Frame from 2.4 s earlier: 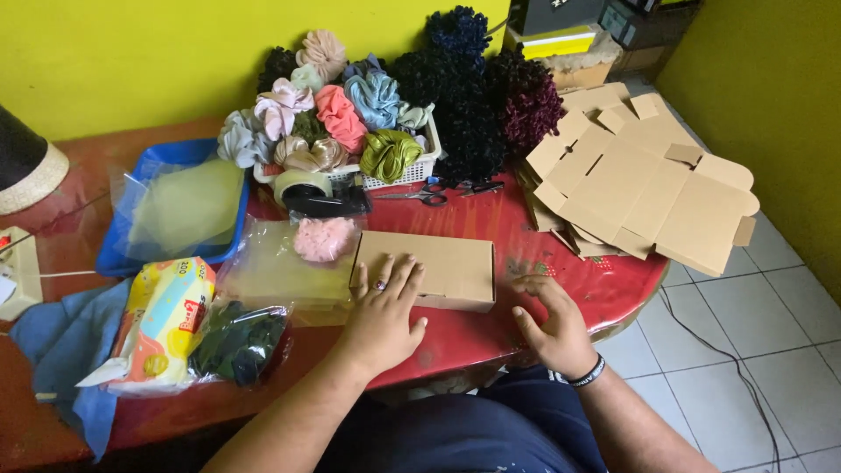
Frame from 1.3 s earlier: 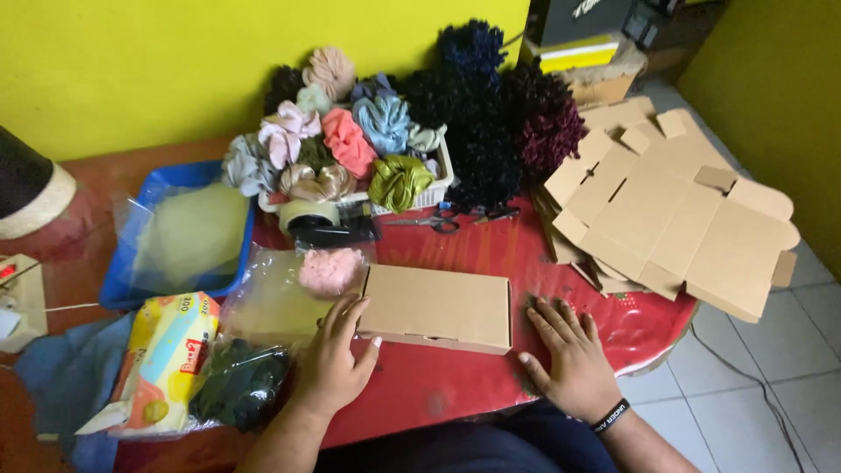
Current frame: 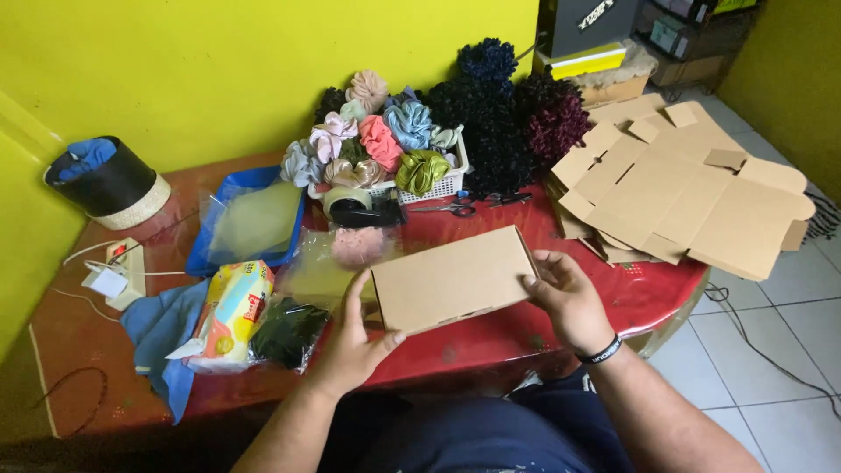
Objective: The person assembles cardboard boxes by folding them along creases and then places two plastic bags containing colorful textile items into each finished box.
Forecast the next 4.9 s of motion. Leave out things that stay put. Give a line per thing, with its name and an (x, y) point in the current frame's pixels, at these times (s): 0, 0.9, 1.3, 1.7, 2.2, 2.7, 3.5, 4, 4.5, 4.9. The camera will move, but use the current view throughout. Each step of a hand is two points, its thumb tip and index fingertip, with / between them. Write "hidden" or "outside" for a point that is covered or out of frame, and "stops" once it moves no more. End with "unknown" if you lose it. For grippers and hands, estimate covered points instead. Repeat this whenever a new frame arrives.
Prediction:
assembled brown cardboard box: (455, 280) (212, 202) (231, 204) (227, 213) (224, 220) stops
flat die-cut cardboard box blank: (681, 192) (681, 192) (681, 192) (681, 192) (681, 192) (681, 192) (681, 192) (670, 189) (680, 159) (530, 282)
left hand: (402, 331)/(364, 271) (184, 223)/(167, 230) (242, 231)/(216, 223) (237, 235)/(211, 233) (370, 254)/(362, 228) (429, 271)/(432, 261) (390, 250)/(372, 219) (429, 266)/(431, 241) (431, 263)/(418, 219) (380, 314)/(386, 283)
right hand: (528, 280)/(535, 258) (506, 242)/(513, 225) (503, 246)/(507, 233) (497, 249)/(501, 234) (494, 252)/(498, 239) (498, 251)/(500, 239) (519, 238)/(519, 220) (657, 255)/(653, 242) (802, 182)/(819, 204) (590, 185)/(585, 175)

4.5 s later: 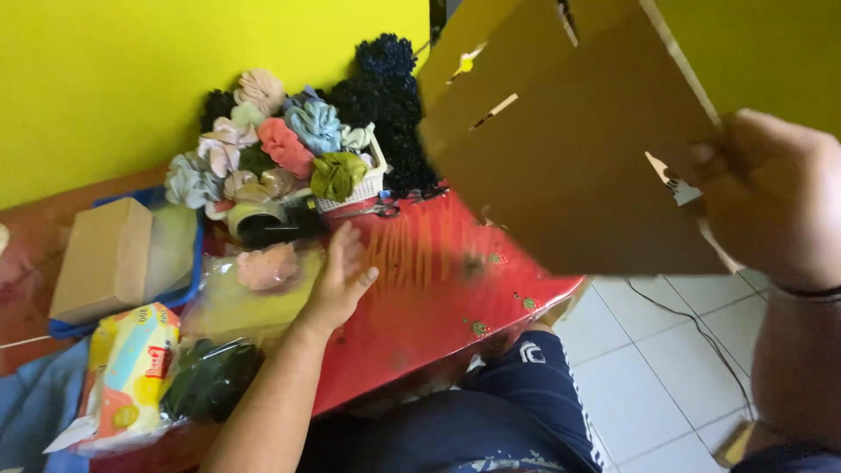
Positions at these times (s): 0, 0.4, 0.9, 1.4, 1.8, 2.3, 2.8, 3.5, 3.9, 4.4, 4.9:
flat die-cut cardboard box blank: (578, 138) (465, 270) (411, 307) (416, 303) (413, 303) (410, 298) (409, 304) (418, 295) (407, 293) (417, 300) (428, 298)
left hand: (370, 267)/(347, 223) (327, 331)/(325, 297) (362, 381)/(353, 333) (393, 326)/(376, 289) (388, 326)/(368, 286) (365, 385)/(362, 361) (374, 427)/(372, 401) (364, 405)/(355, 375) (360, 399)/(352, 365) (421, 422)/(417, 371) (429, 417)/(433, 362)
right hand: (679, 150)/(693, 167) (509, 170)/(503, 160) (440, 346)/(427, 297) (458, 292)/(455, 253) (454, 279)/(465, 242) (457, 278)/(469, 238) (455, 277)/(471, 238) (498, 380)/(473, 317) (482, 326)/(469, 293) (478, 374)/(455, 352) (503, 368)/(480, 346)

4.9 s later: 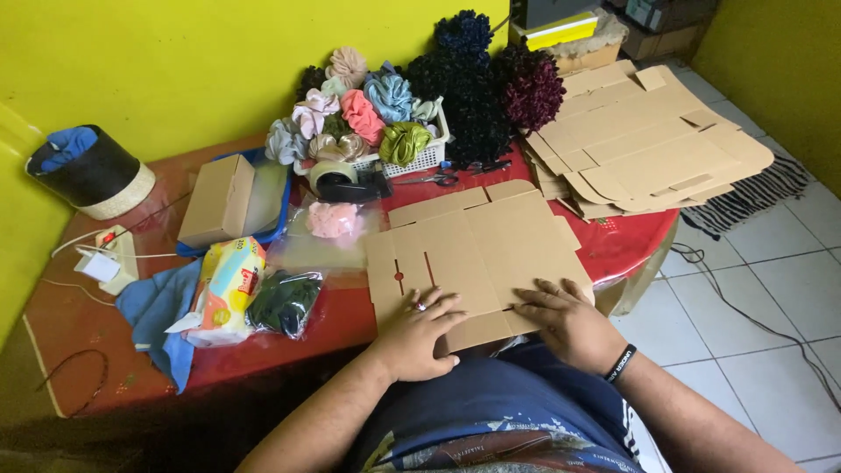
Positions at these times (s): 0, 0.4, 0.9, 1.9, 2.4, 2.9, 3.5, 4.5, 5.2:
flat die-cut cardboard box blank: (476, 267) (464, 270) (464, 270) (464, 270) (464, 270) (464, 270) (464, 270) (467, 263) (458, 215)
left hand: (454, 361)/(466, 316) (424, 313)/(423, 274) (430, 290)/(416, 254) (442, 285)/(422, 250) (418, 295)/(419, 274) (419, 291)/(408, 253) (414, 278)/(386, 240) (360, 302)/(359, 283) (372, 285)/(334, 243)
right hand: (535, 334)/(514, 310) (499, 291)/(495, 252) (467, 274)/(472, 234) (470, 267)/(479, 226) (482, 267)/(482, 241) (468, 289)/(464, 250) (472, 274)/(472, 237) (478, 338)/(472, 311) (555, 158)/(560, 175)

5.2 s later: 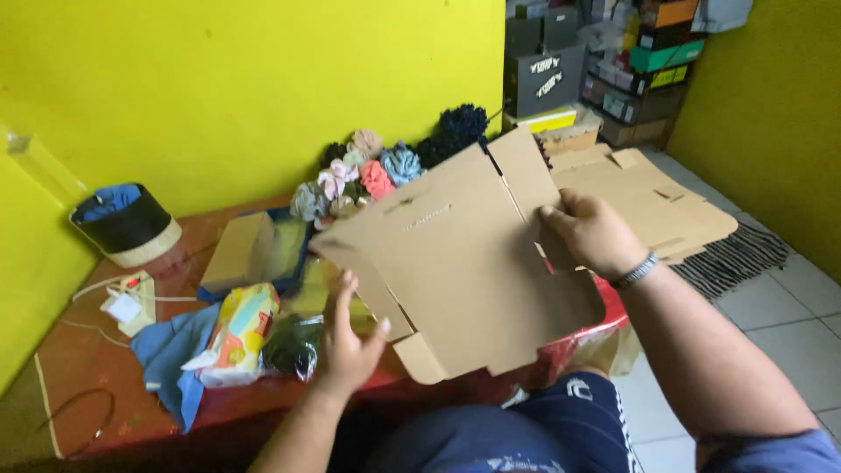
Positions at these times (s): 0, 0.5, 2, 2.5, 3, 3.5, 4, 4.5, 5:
flat die-cut cardboard box blank: (463, 263) (459, 317) (461, 313) (461, 313) (461, 313) (461, 313) (461, 313) (456, 315) (468, 322)
left hand: (385, 322)/(355, 281) (403, 323)/(394, 295) (445, 327)/(432, 295) (445, 327)/(432, 294) (444, 328)/(431, 295) (444, 329)/(431, 297) (453, 265)/(444, 234) (467, 254)/(456, 230) (468, 269)/(453, 248)
right hand: (544, 214)/(549, 228) (496, 295)/(499, 256) (474, 315)/(474, 272) (493, 286)/(501, 245) (483, 278)/(492, 242) (453, 286)/(455, 250) (455, 310)/(457, 277) (455, 308)/(458, 277) (481, 304)/(486, 269)

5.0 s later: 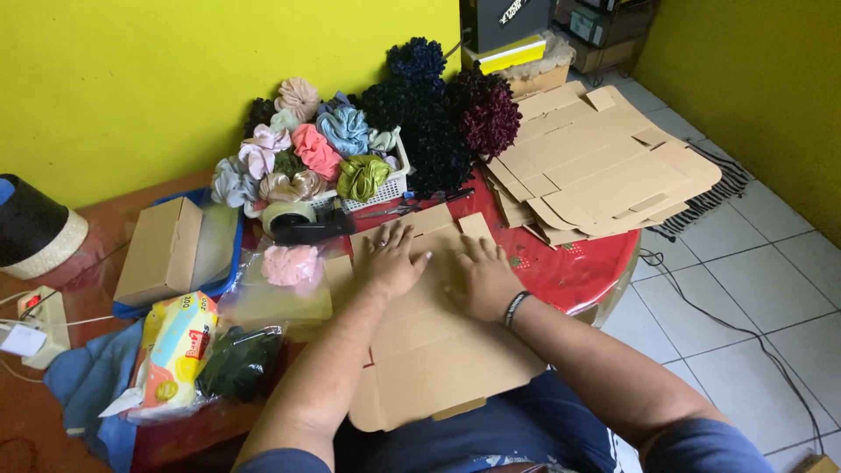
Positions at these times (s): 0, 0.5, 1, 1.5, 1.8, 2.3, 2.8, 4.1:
flat die-cut cardboard box blank: (434, 319) (431, 326) (428, 316) (437, 315) (429, 311) (432, 311) (432, 301) (433, 343)
left hand: (431, 255)/(412, 230) (430, 265)/(414, 235) (400, 299)/(390, 267) (368, 323)/(359, 297) (354, 326)/(334, 302) (359, 298)/(353, 277) (355, 292)/(345, 263) (356, 281)/(353, 280)
right hand: (448, 295)/(451, 253) (462, 315)/(461, 271) (461, 329)/(462, 282) (486, 325)/(482, 293) (497, 287)/(498, 259) (487, 257)/(480, 235) (495, 239)/(489, 225) (464, 256)/(467, 263)

